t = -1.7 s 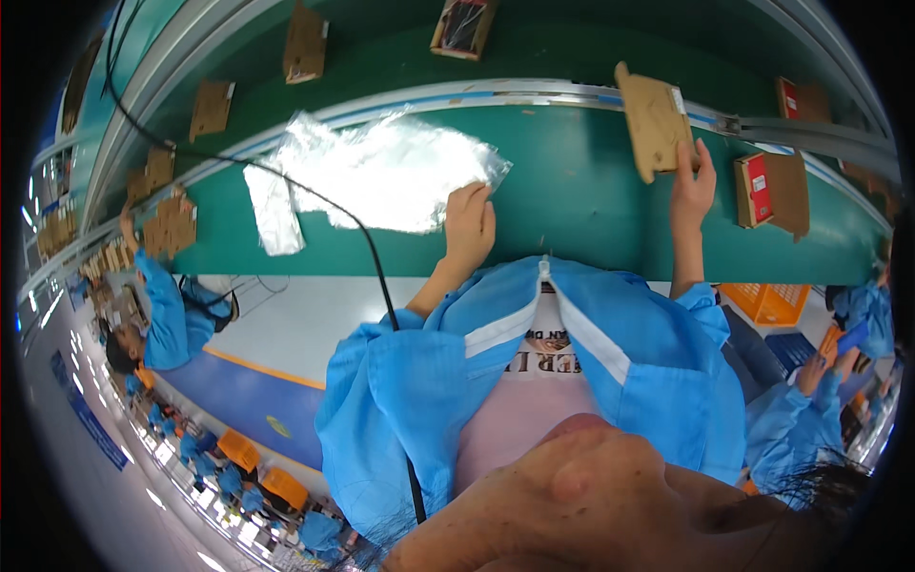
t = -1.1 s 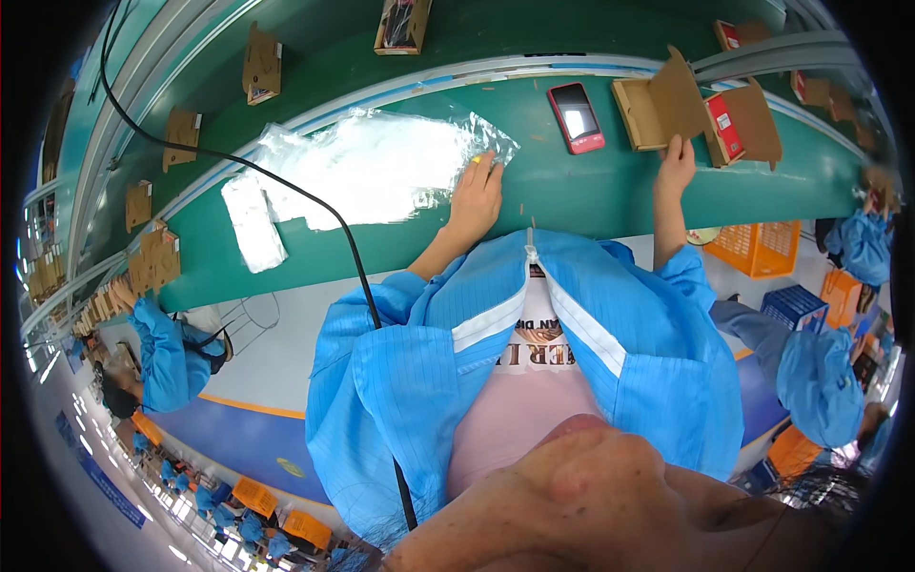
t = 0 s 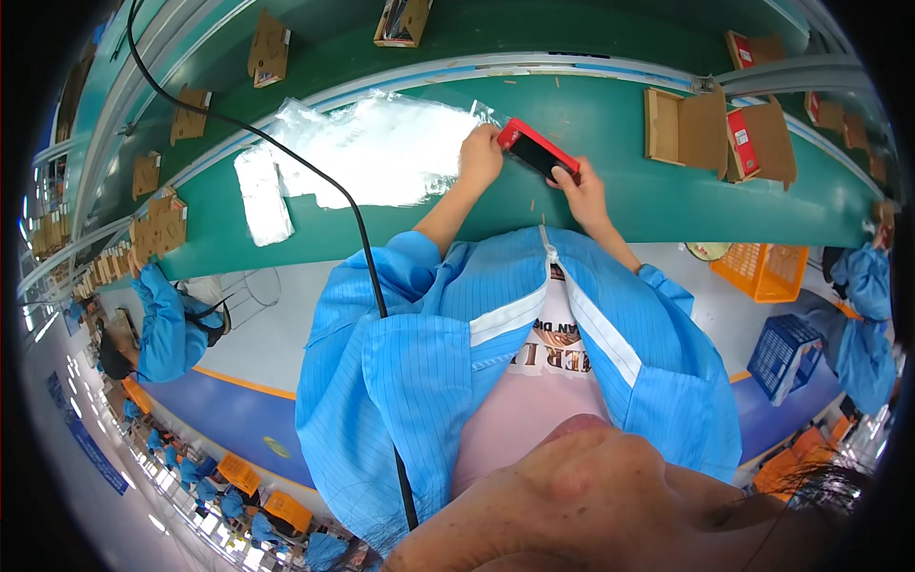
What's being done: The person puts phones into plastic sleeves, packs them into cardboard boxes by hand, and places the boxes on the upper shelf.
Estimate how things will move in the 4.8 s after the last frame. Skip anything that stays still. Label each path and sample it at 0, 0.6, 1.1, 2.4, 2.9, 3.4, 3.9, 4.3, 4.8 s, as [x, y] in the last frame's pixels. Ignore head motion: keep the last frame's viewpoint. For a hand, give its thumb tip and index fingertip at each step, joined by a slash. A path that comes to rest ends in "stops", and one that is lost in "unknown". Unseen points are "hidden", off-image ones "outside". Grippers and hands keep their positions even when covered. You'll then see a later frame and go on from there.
brown cardboard box: [686, 129] [686, 129] [686, 129] [583, 116] [567, 118] [498, 0] stops
brown cardboard box: [751, 51] [751, 51] [751, 51] [751, 51] [751, 51] [751, 51] [691, 20] [652, 55] [572, 147]
red phone: [539, 153] [529, 148] [566, 148] [564, 105] [548, 123] [496, 0] stops
red phone: [741, 51] [741, 51] [741, 51] [741, 51] [741, 51] [741, 51] [677, 13] [651, 57] [610, 103]
clear plastic sleeve: [483, 123] [517, 136] [562, 143] [563, 102] [548, 124] [496, 0] stops
left hand: [496, 139]/[499, 137] [547, 161]/[559, 149] [546, 162]/[546, 158] [566, 117]/[547, 92] [544, 137]/[536, 103] [537, 130]/[530, 106] [535, 134]/[529, 108] [535, 131]/[529, 106] [507, 121]/[505, 101]
right hand: [559, 168]/[562, 167] [577, 166]/[564, 172] [566, 177]/[555, 163] [585, 148]/[588, 153] [580, 143]/[580, 142] [624, 36]/[649, 40] [689, 43]/[704, 57] [676, 87]/[682, 73] [612, 175]/[600, 152]

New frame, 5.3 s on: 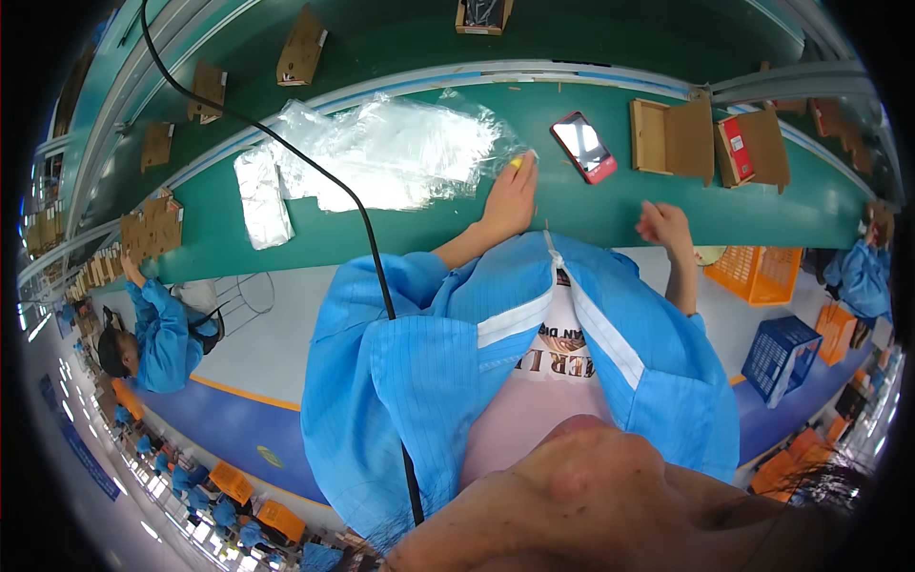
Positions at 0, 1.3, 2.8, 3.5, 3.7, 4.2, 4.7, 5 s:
brown cardboard box: [671, 137] [671, 137] [671, 137] [641, 133] [591, 134] [590, 131] outside outside
red phone: [583, 147] [538, 167] [564, 174] [571, 128] [577, 126] [571, 132] outside outside
clear plastic sleeve: [489, 140] [494, 127] [562, 167] [568, 124] [576, 123] [571, 131] outside outside
left hand: [526, 193]/[529, 163] [501, 138]/[499, 139] [552, 158]/[569, 181] [566, 130]/[555, 125] [570, 136]/[555, 108] [567, 144]/[553, 106] unknown
right hand: [647, 199]/[648, 216] [554, 188]/[565, 176] [565, 201]/[563, 191] [647, 159]/[651, 162] [592, 160]/[595, 160] [590, 158]/[590, 155] [597, 42]/[614, 36] [677, 55]/[705, 72]

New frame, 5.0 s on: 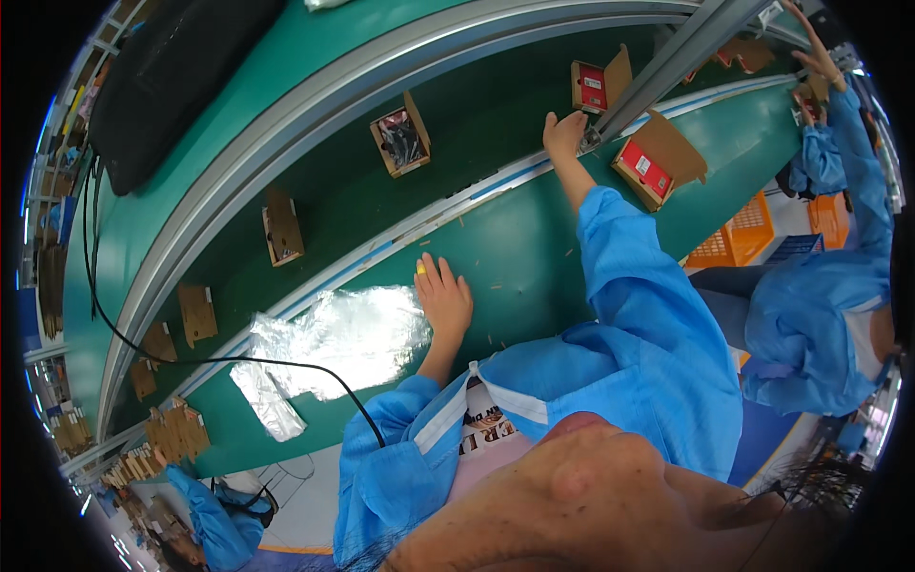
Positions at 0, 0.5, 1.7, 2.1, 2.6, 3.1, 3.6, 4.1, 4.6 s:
brown cardboard box: [600, 82] [574, 74] [577, 212] stops
red phone: [590, 87] [569, 75] [506, 255] [489, 241] [492, 278] [472, 305] [476, 310] [474, 298] [479, 290]
clear plastic sleeve: hidden hidden hidden [434, 296] [417, 299] [423, 299] [469, 318] [471, 304] [477, 291]
left hand: [462, 279]/[443, 260] [461, 282]/[442, 263] [473, 324]/[453, 302] [468, 315]/[457, 301] [443, 305]/[442, 304] [453, 314]/[454, 307] [518, 343]/[524, 335] [456, 287]/[481, 283] [473, 284]/[473, 282]
right hand: [549, 114]/[582, 111] [581, 95]/[587, 102] [591, 249]/[596, 266] [486, 263]/[480, 222] [513, 276]/[513, 275] [483, 309]/[490, 312] [496, 305]/[484, 307] [502, 333]/[496, 332] [585, 269]/[604, 263]

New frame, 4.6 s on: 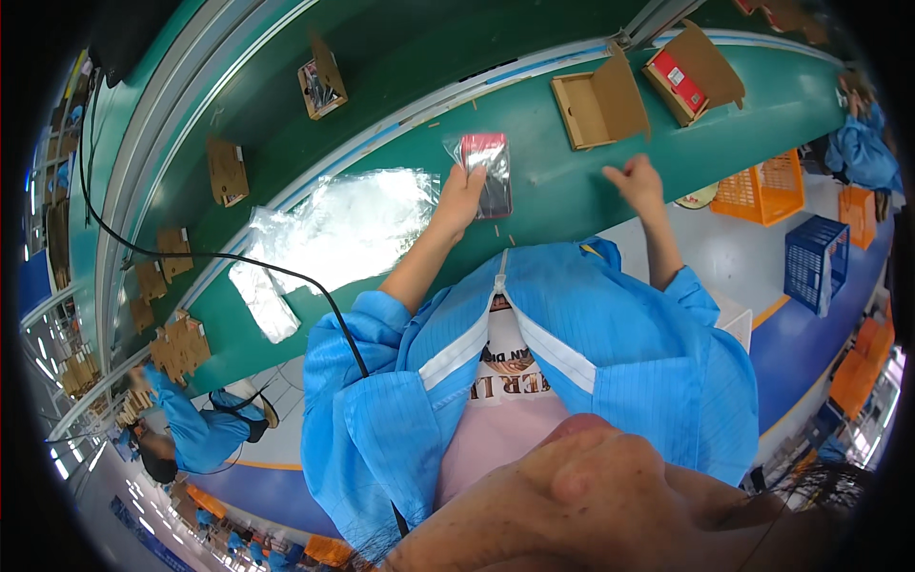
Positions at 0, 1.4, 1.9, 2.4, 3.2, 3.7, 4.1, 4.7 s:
brown cardboard box: [600, 104] [487, 75] [414, 17] stops
brown cardboard box: hidden outside outside outside [574, 32] [558, 107] [617, 114] [617, 114]
red phone: [486, 174] [477, 83] [413, 17] stops
red phone: hidden outside outside [599, 1] [574, 51] [543, 122] [560, 119] [556, 126]
clear plastic sleeve: [483, 172] [477, 83] [413, 17] stops
left hand: [481, 168]/[481, 169] [475, 154]/[455, 129] [483, 154]/[472, 132] unknown
right hand: [606, 172]/[627, 171] [508, 95]/[514, 94] [578, 20]/[589, 8] [576, 10]/[582, 3] [600, 56]/[598, 36] [599, 138]/[593, 112] [616, 176]/[619, 192] [531, 111]/[537, 88]

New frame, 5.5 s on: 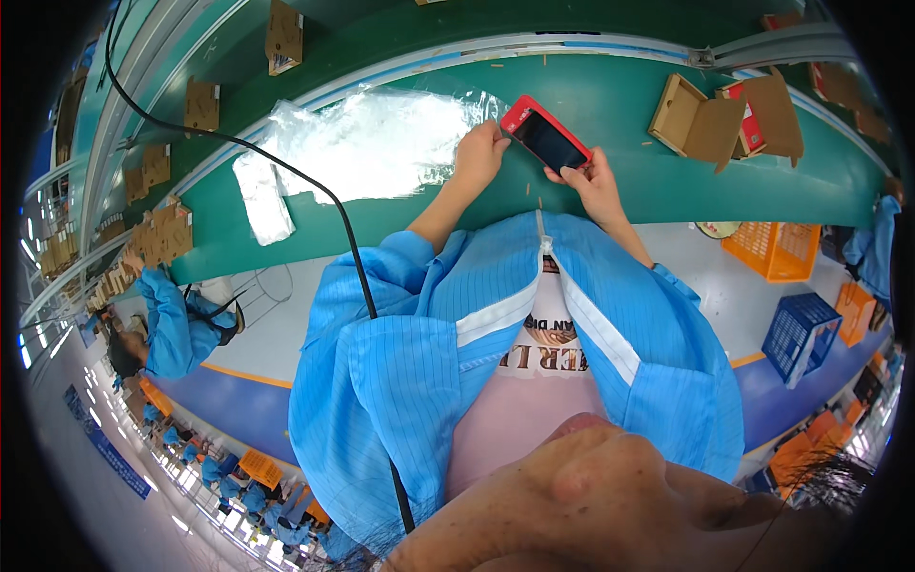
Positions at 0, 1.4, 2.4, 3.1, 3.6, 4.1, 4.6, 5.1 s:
brown cardboard box: [695, 122] [695, 122] [684, 111] [580, 89] [588, 53] outside stops
brown cardboard box: hidden hidden hidden [749, 13] [749, 13] [749, 13] outside outside
red phone: [546, 137] [522, 136] [557, 57] [555, 83] [574, 58] outside stops
red phone: hidden hidden hidden [740, 12] [740, 12] [740, 12] outside outside
clear plastic sleeve: [480, 114] [508, 110] [571, 73] [558, 80] [578, 53] outside stops
left hand: [507, 141]/[499, 139] [521, 153]/[527, 143] [539, 76]/[532, 59] [545, 111]/[527, 63] [530, 106]/[515, 73] [528, 111]/[522, 85] [526, 110]/[521, 86] [534, 110]/[529, 85]
right hand: [566, 169]/[572, 156] [548, 153]/[541, 158] [684, 130]/[683, 139] [580, 130]/[583, 123] [590, 98]/[589, 96] [669, 5]/outside [652, 9]/outside [677, 20]/[685, 22]

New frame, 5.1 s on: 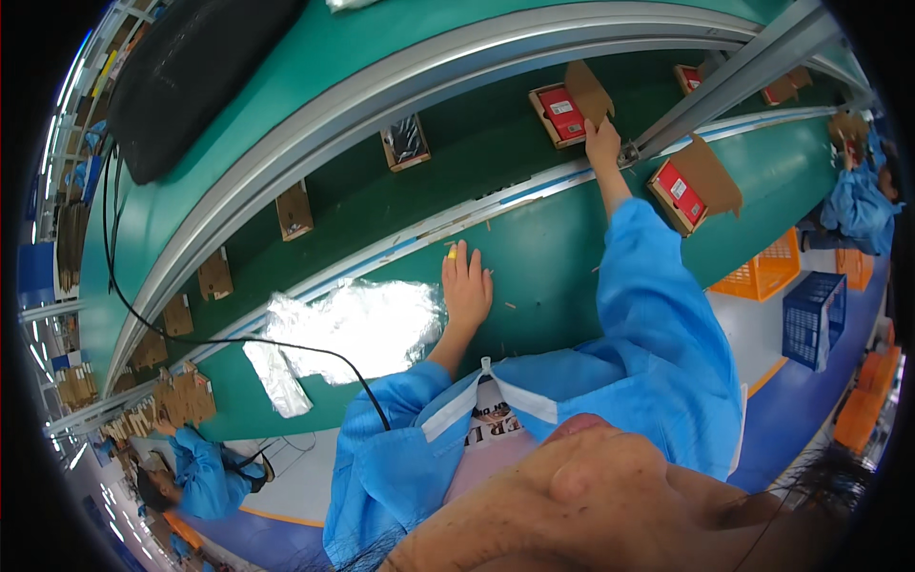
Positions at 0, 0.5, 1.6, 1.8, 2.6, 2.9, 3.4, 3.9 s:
brown cardboard box: [570, 106] [519, 268] [591, 229] stops
red phone: [560, 113] hidden [522, 284] [514, 294] [474, 339] [467, 348] [479, 340] [485, 319]
clear plastic sleeve: hidden hidden [436, 289] [434, 291] [428, 291] [441, 303] [481, 309] [491, 300]
left hand: [487, 273]/[477, 252] [468, 270]/[464, 253] [467, 310]/[464, 309] [462, 310]/[461, 309] [450, 314]/[449, 307] [466, 327]/[467, 318] [512, 356]/[518, 347] [474, 291]/[484, 286]
right hand: [588, 118]/[596, 115] [567, 277]/[546, 264] [509, 246]/[514, 211] [515, 247]/[523, 229] [493, 319]/[507, 313] [498, 317]/[504, 334] [506, 321]/[500, 321] [561, 322]/[564, 297]

